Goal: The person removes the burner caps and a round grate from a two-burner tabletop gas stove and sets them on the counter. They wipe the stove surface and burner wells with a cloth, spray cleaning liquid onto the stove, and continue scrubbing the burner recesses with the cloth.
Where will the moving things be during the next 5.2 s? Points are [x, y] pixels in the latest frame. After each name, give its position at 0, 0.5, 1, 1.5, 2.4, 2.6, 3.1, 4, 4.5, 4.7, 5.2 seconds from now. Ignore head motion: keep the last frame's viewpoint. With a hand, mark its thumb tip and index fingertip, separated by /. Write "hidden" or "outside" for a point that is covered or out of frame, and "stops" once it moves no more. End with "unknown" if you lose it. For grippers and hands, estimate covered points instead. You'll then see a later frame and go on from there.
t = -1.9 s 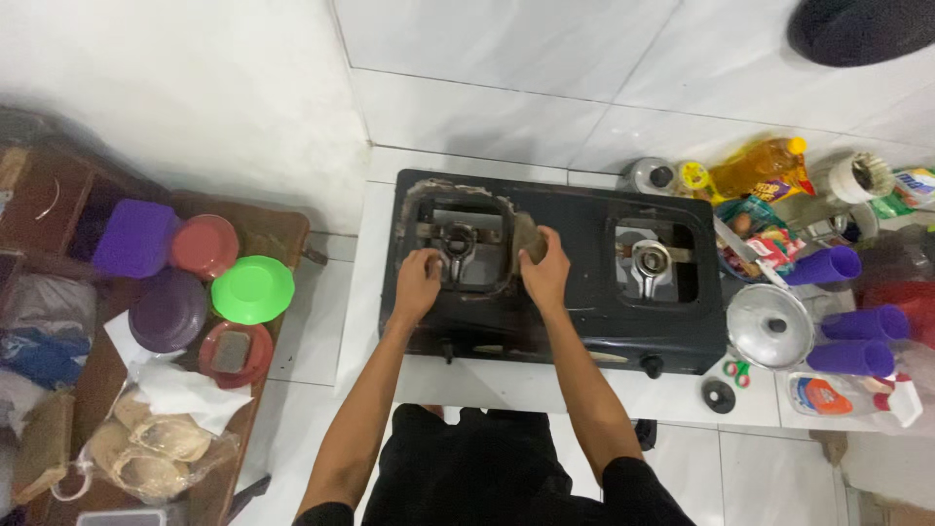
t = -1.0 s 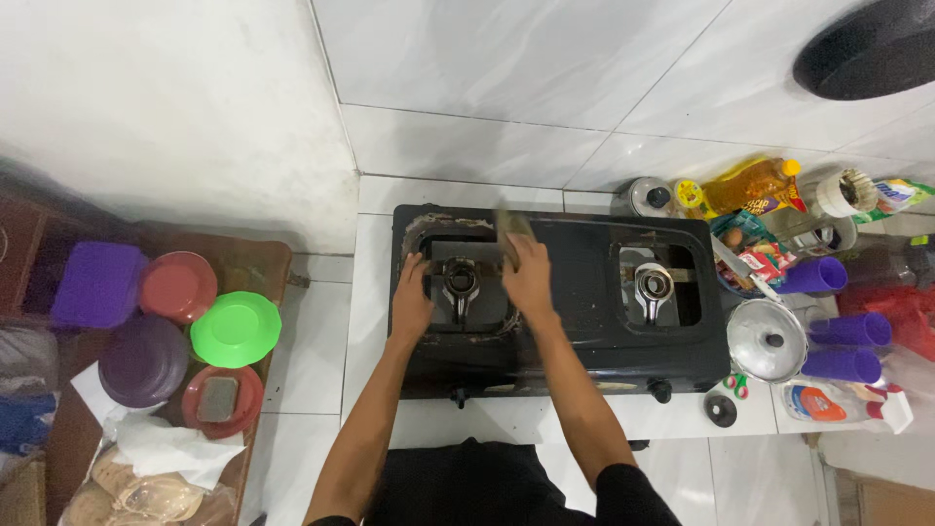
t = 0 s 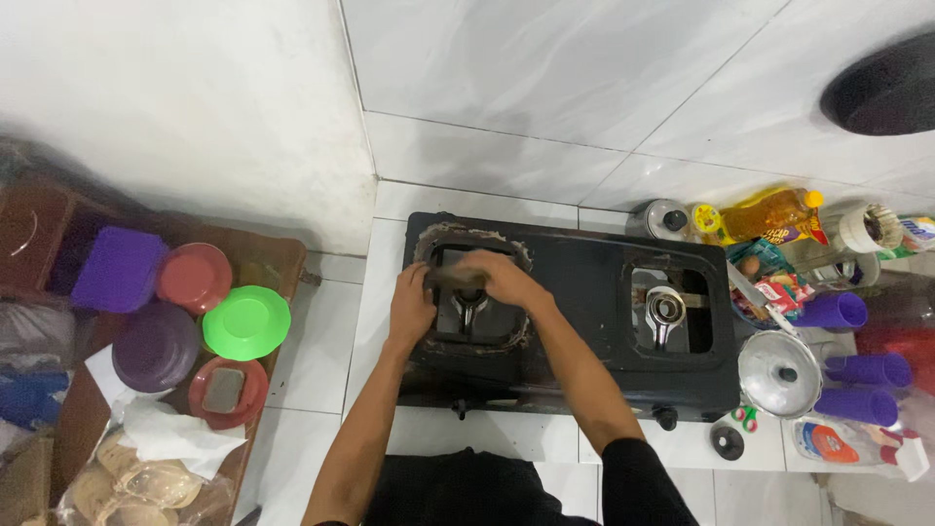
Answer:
brown cleaning cloth: [456, 276] [491, 246] [454, 282] [500, 247] [486, 269] [483, 239] [464, 265] [504, 246] [467, 253] [505, 251] [469, 249]
right hand: [501, 277]/[472, 261] [500, 261]/[474, 246] [491, 274]/[459, 267] [510, 268]/[485, 247] [511, 272]/[487, 257] [510, 257]/[487, 235] [498, 270]/[473, 258] [507, 258]/[491, 245] [505, 262]/[477, 247] [512, 259]/[497, 246] [500, 254]/[484, 234]

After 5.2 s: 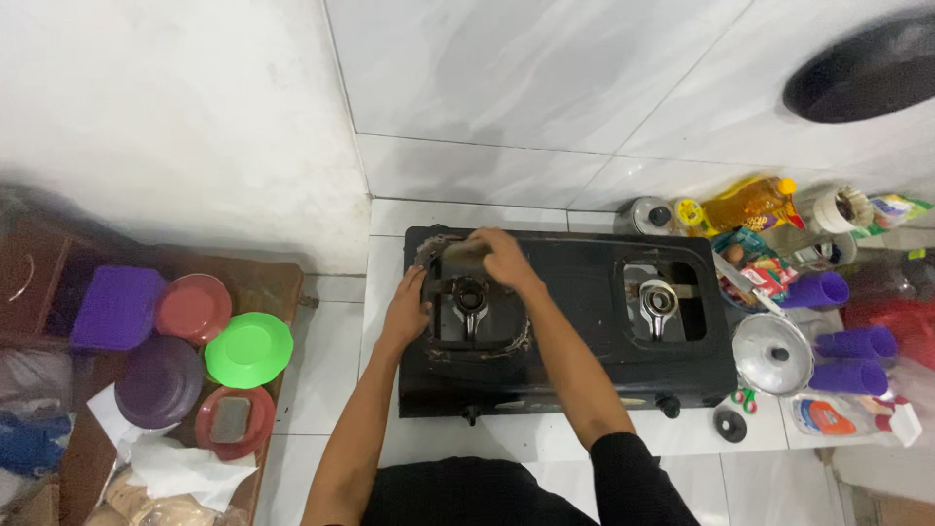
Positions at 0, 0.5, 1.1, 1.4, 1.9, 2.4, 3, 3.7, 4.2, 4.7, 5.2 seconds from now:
brown cleaning cloth: [463, 256] [466, 273] [456, 250] [447, 285] [442, 272] [444, 297] [496, 271] [501, 284] [505, 349] [514, 278] [521, 282]
left hand: [426, 306]/[424, 271] [424, 304]/[421, 271] [425, 307]/[419, 269] [414, 307]/[423, 271] [414, 306]/[423, 270] [408, 304]/[422, 269] [431, 298]/[421, 270] [487, 291]/[474, 273] [509, 341]/[506, 336] [514, 276]/[491, 257] [519, 282]/[516, 261]
right hand: [493, 258]/[476, 240] [490, 267]/[479, 258] [479, 274]/[459, 246] [461, 296]/[444, 278] [460, 287]/[452, 258] [450, 298]/[439, 291] [512, 293]/[491, 272] [504, 298]/[504, 277] [543, 312]/[542, 287] [547, 312]/[545, 290] [547, 293]/[542, 274]

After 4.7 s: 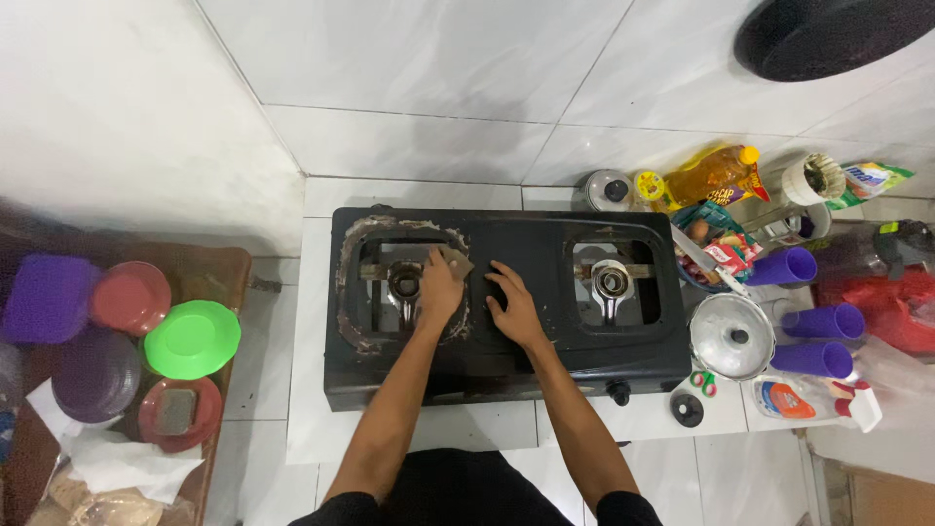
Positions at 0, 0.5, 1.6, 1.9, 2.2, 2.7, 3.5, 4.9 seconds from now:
brown cleaning cloth: [456, 263] [452, 269] [441, 254] [377, 280] [382, 254] [451, 291] [447, 234] [385, 290]
left hand: [455, 261]/[431, 242] [448, 269]/[448, 246] [365, 292]/[354, 264] [355, 295]/[349, 261] [356, 295]/[349, 261] stops
right hand: [488, 300]/[487, 277] [484, 280]/[482, 259] [442, 266]/[452, 256] [392, 283]/[395, 278] [387, 261]/[386, 250] [458, 299]/[453, 288] [445, 243]/[459, 233] [383, 284]/[387, 273]

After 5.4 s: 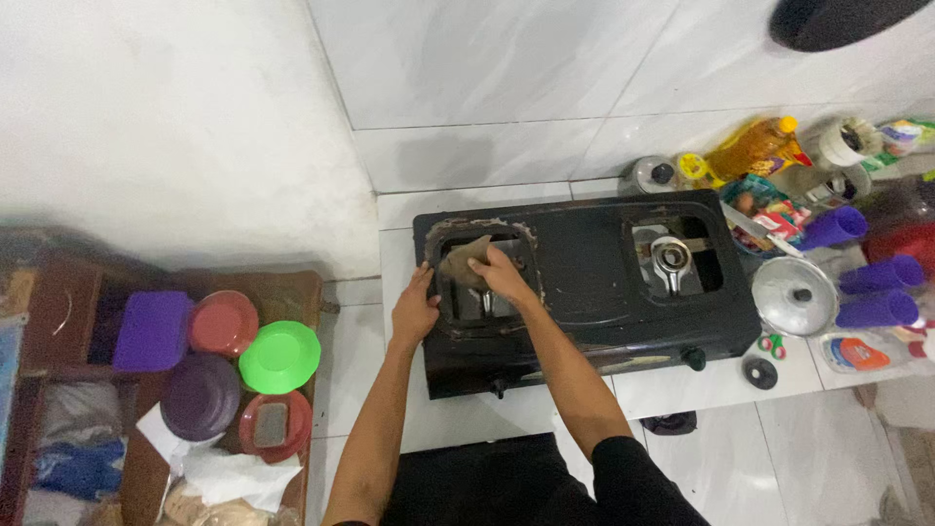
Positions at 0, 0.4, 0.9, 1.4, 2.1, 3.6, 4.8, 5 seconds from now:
brown cleaning cloth: [465, 262] [579, 275] [639, 230] [626, 261] [637, 246] [683, 220] [684, 206] [673, 273]
left hand: [434, 300]/[430, 271] [458, 272]/[441, 256] [615, 269]/[610, 245] [611, 273]/[608, 247] [609, 275]/[607, 250] [662, 278]/[655, 253] [662, 276]/[650, 248] [665, 278]/[647, 246]
right hand: [471, 260]/[468, 253] [574, 277]/[573, 252] [636, 249]/[634, 215] [619, 269]/[618, 257] [636, 255]/[640, 250] [693, 240]/[694, 236] [691, 231]/[689, 222] [684, 275]/[667, 259]

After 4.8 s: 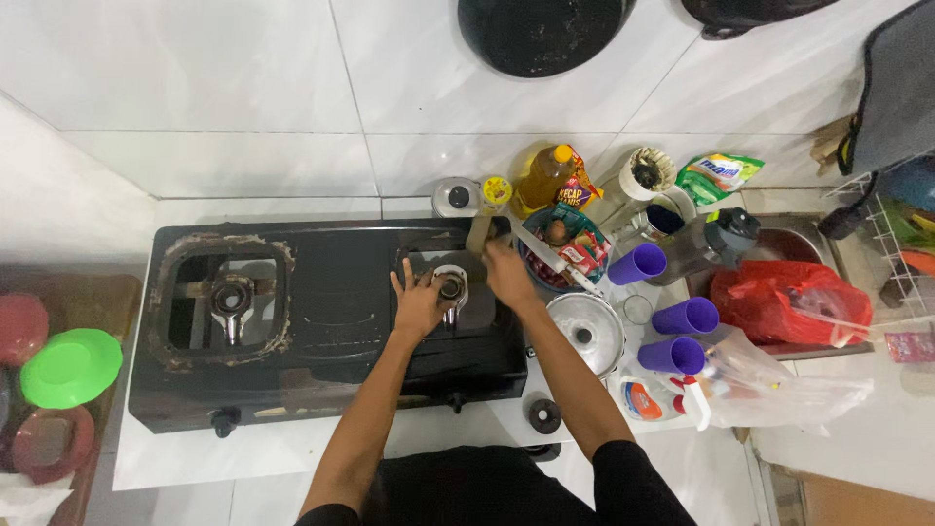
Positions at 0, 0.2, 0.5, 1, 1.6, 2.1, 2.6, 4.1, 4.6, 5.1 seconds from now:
brown cleaning cloth: [482, 234] [474, 303] [484, 272] [477, 285] [420, 259] [416, 258] [415, 255] [476, 289] [479, 252] [478, 263]
left hand: [453, 306]/[445, 275] [456, 308]/[442, 273] [453, 308]/[436, 271] [454, 308]/[436, 271] [395, 296]/[388, 272] [395, 297]/[387, 270] [394, 297]/[386, 269] [458, 302]/[450, 280] [454, 307]/[453, 285] [452, 308]/[453, 289]
right hand: [489, 261]/[487, 251] [484, 305]/[472, 287] [498, 297]/[478, 283] [485, 286]/[478, 279] [430, 270]/[433, 256] [418, 271]/[424, 271] [418, 277]/[418, 273] [493, 296]/[482, 289] [488, 277]/[474, 246] [490, 284]/[473, 259]

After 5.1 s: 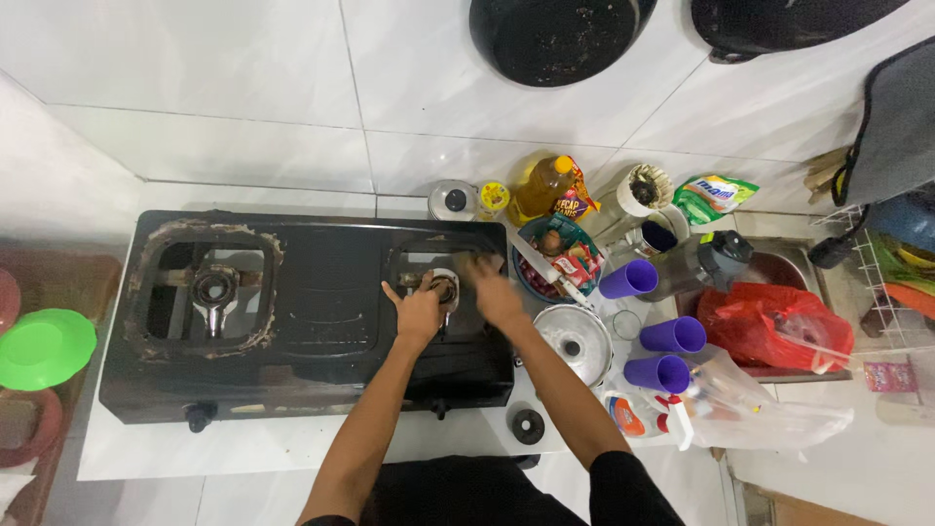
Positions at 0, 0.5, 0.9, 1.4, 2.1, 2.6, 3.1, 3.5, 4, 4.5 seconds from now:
brown cleaning cloth: [472, 266] [402, 259] [415, 306] [398, 340] [494, 381] [553, 404] [569, 397] [580, 416] [588, 419] [588, 419]
spray bottle with orange label: [638, 416] [638, 416] [638, 416] [638, 416] [638, 416] [638, 416] [635, 413] [651, 425] [550, 439] [427, 397]
left hand: [443, 310]/[445, 290] [380, 287]/[375, 270] [374, 289]/[369, 281] [400, 312]/[406, 313] [493, 384]/[490, 364] [554, 412]/[546, 393] [562, 416]/[564, 397] [572, 425]/[572, 407] [458, 380]/[457, 370] [384, 349]/[371, 311]
right hand: [483, 288]/[467, 262] [420, 273]/[420, 251] [437, 298]/[426, 283] [410, 333]/[411, 311] [525, 378]/[520, 368] [593, 424]/[590, 420] [623, 412]/[643, 398] [638, 409]/[653, 403] [529, 402]/[527, 386] [423, 358]/[421, 330]

